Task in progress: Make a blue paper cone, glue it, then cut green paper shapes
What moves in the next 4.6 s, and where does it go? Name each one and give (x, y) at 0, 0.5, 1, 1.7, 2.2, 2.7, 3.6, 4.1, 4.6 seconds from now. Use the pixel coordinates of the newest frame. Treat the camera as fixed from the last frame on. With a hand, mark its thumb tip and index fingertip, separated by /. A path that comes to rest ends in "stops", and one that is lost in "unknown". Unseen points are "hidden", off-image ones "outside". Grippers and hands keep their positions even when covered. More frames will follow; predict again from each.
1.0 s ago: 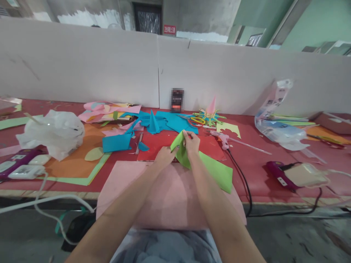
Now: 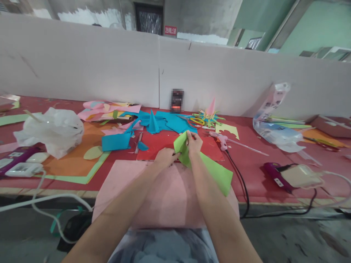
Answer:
green paper sheet: (206, 164) (206, 164) (207, 164) (205, 163) (204, 161) (204, 161) (206, 161) (203, 157) (204, 157)
left hand: (180, 153)/(175, 161) (181, 153)/(175, 160) (182, 154)/(176, 159) (180, 158)/(176, 161) (175, 144)/(176, 158) unknown
right hand: (189, 131)/(187, 133) (189, 131)/(188, 134) (191, 131)/(189, 134) (187, 131)/(185, 134) (183, 131)/(182, 134) (183, 132)/(182, 135) (185, 131)/(185, 134) (177, 136)/(177, 138) (178, 136)/(178, 138)

